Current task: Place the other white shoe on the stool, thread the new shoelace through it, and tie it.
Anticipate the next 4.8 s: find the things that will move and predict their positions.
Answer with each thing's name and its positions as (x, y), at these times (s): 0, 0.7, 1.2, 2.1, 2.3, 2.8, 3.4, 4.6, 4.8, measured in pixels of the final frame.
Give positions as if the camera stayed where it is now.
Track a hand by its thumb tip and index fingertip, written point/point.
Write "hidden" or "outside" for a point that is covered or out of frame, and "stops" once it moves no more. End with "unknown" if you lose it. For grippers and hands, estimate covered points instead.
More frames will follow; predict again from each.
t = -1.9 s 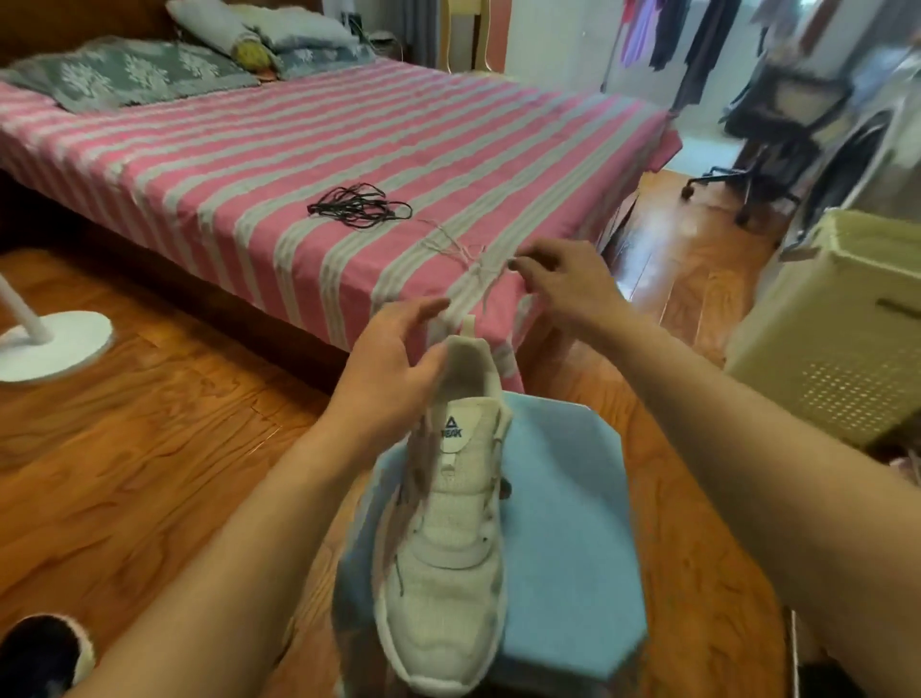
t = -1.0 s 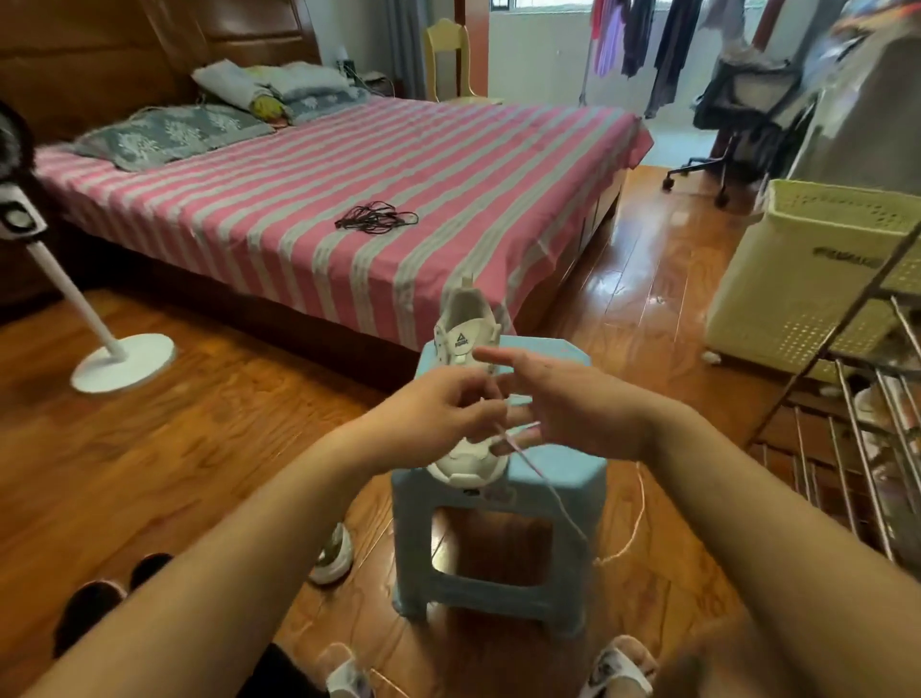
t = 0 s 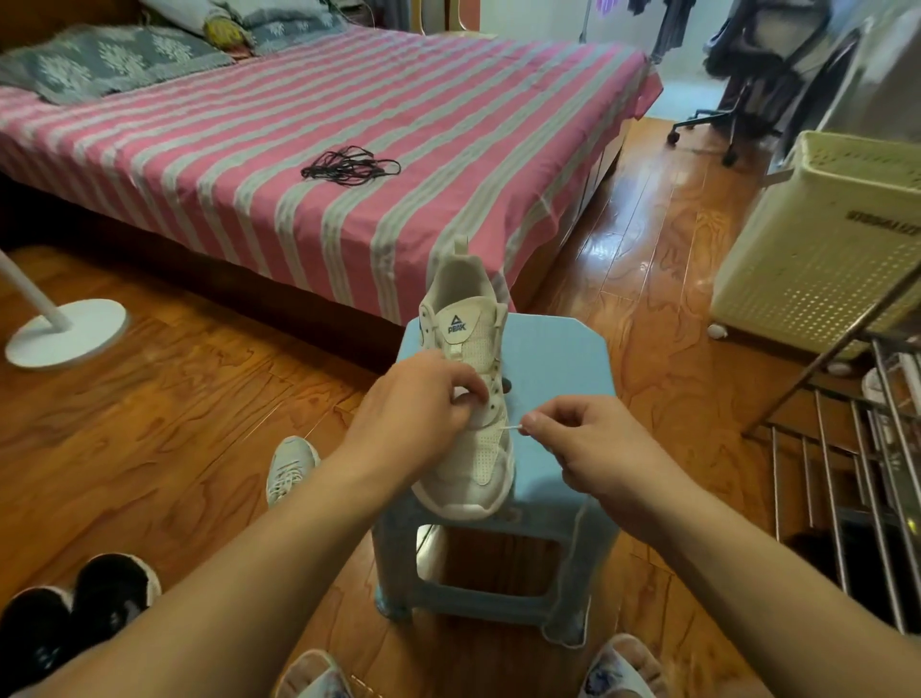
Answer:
white sneaker: (475, 400) (482, 400) (481, 402) (484, 394) (481, 340) (467, 391) stops
white shoelace: (515, 427) (527, 571) (530, 567) (532, 564) (548, 553) (461, 343) (563, 516) (433, 538) (420, 593)
left hand: (482, 393)/(495, 394) (489, 383)/(510, 383) (488, 387)/(502, 387) (496, 378)/(500, 385) (500, 380)/(502, 381) (309, 123)/(320, 108) (548, 597)/(557, 616) (184, 408)/(203, 393) (192, 386)/(214, 368)
right hand: (524, 413)/(517, 432) (513, 412)/(514, 429) (516, 410)/(514, 426) (502, 396)/(509, 383) (497, 395)/(477, 351) (492, 415)/(497, 347) (571, 389)/(548, 388) (582, 634)/(622, 655) outside/(598, 695)

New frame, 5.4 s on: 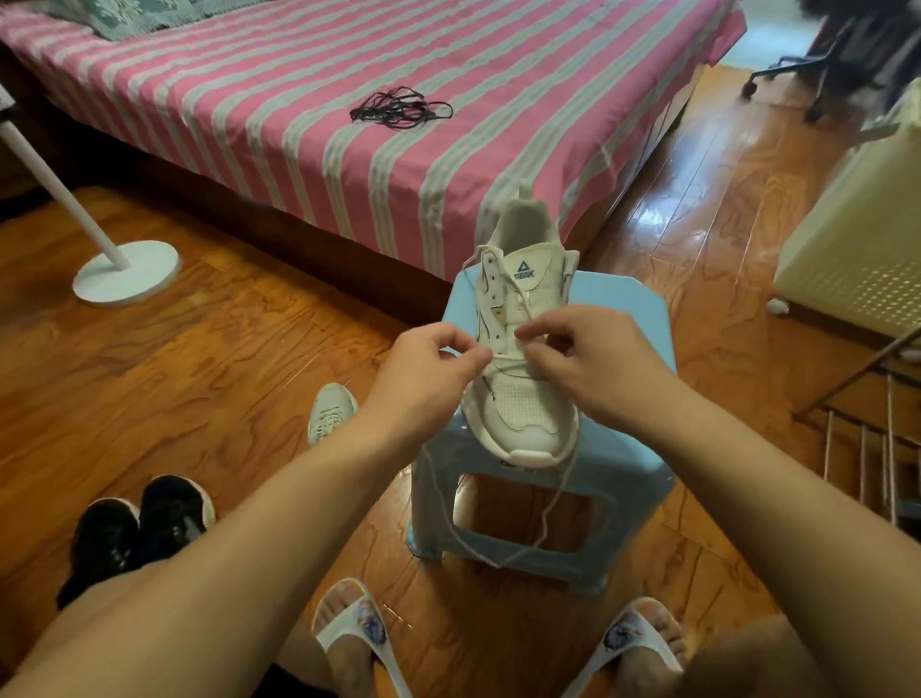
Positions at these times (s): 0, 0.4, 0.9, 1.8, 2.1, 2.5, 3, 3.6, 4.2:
white sneaker: (518, 340) (515, 320) (514, 344) (517, 346) (518, 344) (520, 335) (507, 336) (502, 324) (522, 336)
white shoelace: (504, 558) (501, 539) (533, 530) (484, 492) (523, 552) (516, 562) (517, 558) (507, 572) (521, 323)
left hand: (492, 343)/(487, 359) (484, 354)/(490, 367) (479, 347)/(485, 371) (489, 361)/(503, 371) (488, 364)/(501, 372) (494, 338)/(491, 358) (503, 350)/(499, 368) (525, 365)/(499, 286) (530, 369)/(498, 283)
right hand: (524, 341)/(512, 325) (501, 360)/(497, 351) (512, 331)/(502, 319) (511, 339)/(493, 333) (509, 340)/(493, 335) (510, 342)/(495, 334) (506, 339)/(489, 344) (516, 347)/(510, 355) outside/(599, 13)

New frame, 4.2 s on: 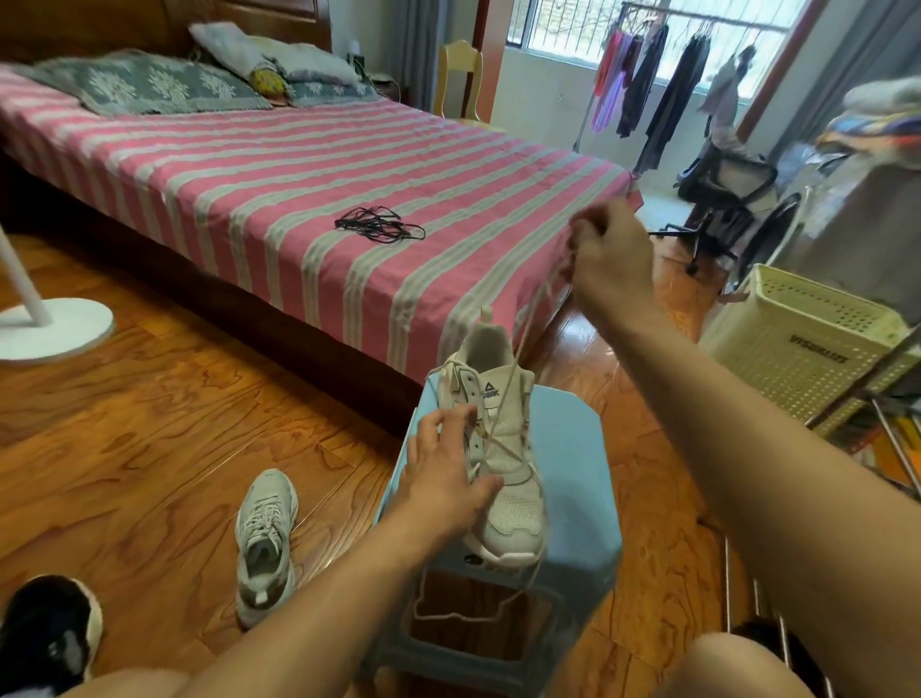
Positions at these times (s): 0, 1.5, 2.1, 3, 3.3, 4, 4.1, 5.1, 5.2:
white sneaker: (497, 443) (482, 450) (500, 452) (523, 457) (491, 437) (497, 459) stops
white shoelace: (497, 432) (489, 468) (509, 415) (552, 372) (544, 340) (542, 304) (545, 324) (542, 392) (541, 380)
left hand: (500, 472)/(477, 395) (517, 400)/(502, 347) (500, 375)/(504, 335) (588, 210)/(607, 212) (572, 193)/(580, 201) (597, 58)/(601, 72) (598, 76)/(605, 95) (620, 141)/(622, 159) (620, 123)/(623, 142)
right hand: (577, 223)/(565, 227) (493, 338)/(484, 360) (530, 239)/(516, 266) (597, 105)/(534, 138) (467, 481)/(482, 405) (503, 436)/(497, 405) (538, 436)/(539, 412) (411, 593)/(408, 568) (406, 590)/(399, 569)

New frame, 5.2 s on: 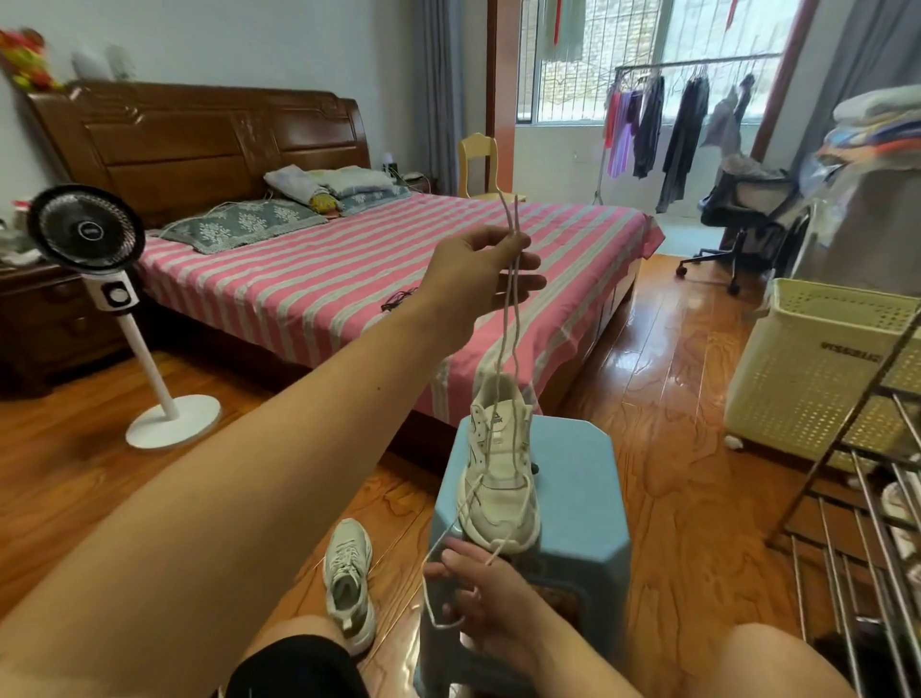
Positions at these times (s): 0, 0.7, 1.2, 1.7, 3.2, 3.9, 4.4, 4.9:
white shoelace: (507, 403) (492, 352) (503, 306) (539, 329) (474, 436) (498, 405) (490, 429) (494, 457)
left hand: (519, 242)/(527, 250) (480, 170)/(487, 175) (501, 10)/(502, 19) (520, 190)/(526, 202) (526, 501)/(474, 444) (500, 422)/(500, 428) (474, 416)/(478, 410) (478, 420)/(497, 430)
right hand: (438, 564)/(435, 554) (474, 481)/(476, 494) (477, 465)/(474, 508) (476, 418)/(475, 417) (485, 405)/(498, 418) (505, 386)/(510, 401) (530, 400)/(516, 404) (504, 421)/(504, 425)

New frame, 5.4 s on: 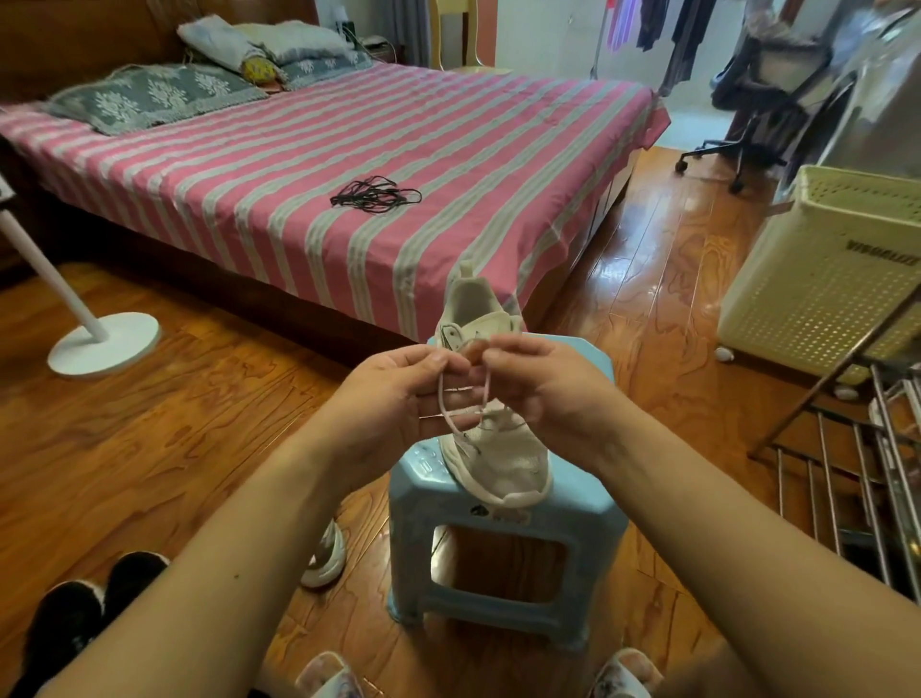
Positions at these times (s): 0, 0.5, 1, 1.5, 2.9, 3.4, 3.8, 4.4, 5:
white sneaker: (489, 417) (489, 417) (489, 417) (489, 417) (472, 399) (475, 403) (482, 396) (466, 399) (480, 403)
white shoelace: (463, 417) (517, 390) (495, 428) (539, 522) (468, 390) (495, 419) (445, 371) (455, 403) (435, 410)
left hand: (442, 355)/(469, 370) (370, 377)/(349, 354) (615, 496)/(604, 501) (526, 400)/(529, 393) (360, 291)/(364, 293) (477, 398)/(477, 386) (293, 316)/(294, 321) (418, 389)/(421, 390) (327, 399)/(334, 413)
right hand: (482, 358)/(460, 354) (722, 302)/(727, 306) (663, 312)/(672, 327) (603, 328)/(586, 353) (508, 421)/(498, 372) (529, 411)/(521, 397) (570, 375)/(530, 374) (521, 368)/(494, 352) (516, 372)/(505, 366)

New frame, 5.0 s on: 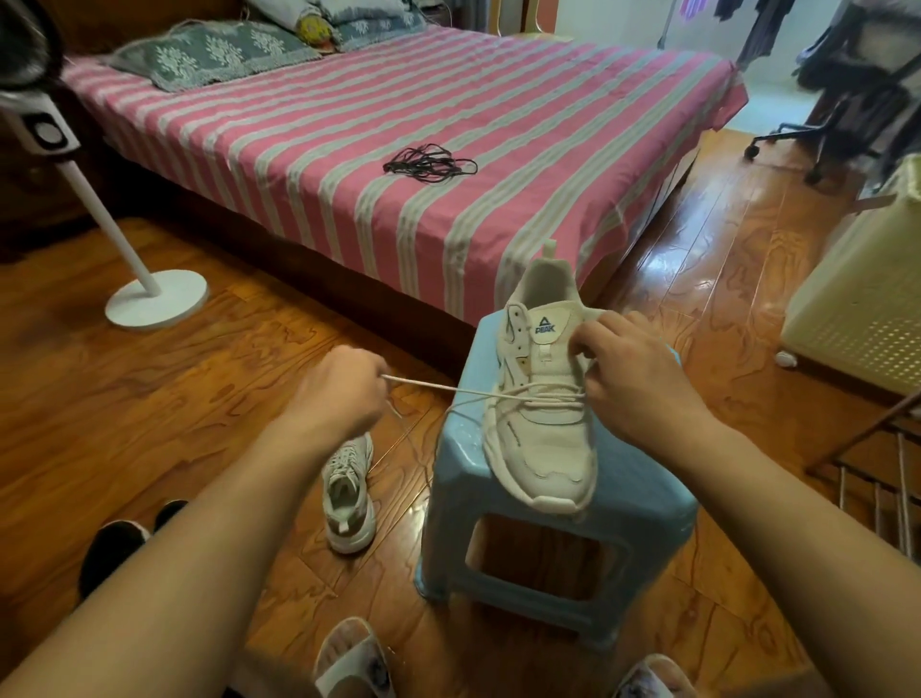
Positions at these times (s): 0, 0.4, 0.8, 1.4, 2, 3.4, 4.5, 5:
white shoelace: (489, 394) (463, 396) (468, 409) (517, 464) (535, 419) (540, 415) (549, 371) (531, 399)
left hand: (379, 373)/(385, 387) (229, 371)/(233, 360) (421, 348)/(446, 347) (526, 376)/(542, 379) (527, 394)/(533, 394) (544, 386)/(512, 375) (549, 419)/(543, 369) (527, 384)/(544, 365)
right hand: (585, 362)/(573, 354) (615, 360)/(592, 358) (528, 327)/(515, 363) (522, 389)/(513, 426) (544, 380)/(538, 370) (540, 389)/(531, 387) (750, 244)/(752, 245) (554, 370)/(553, 367)

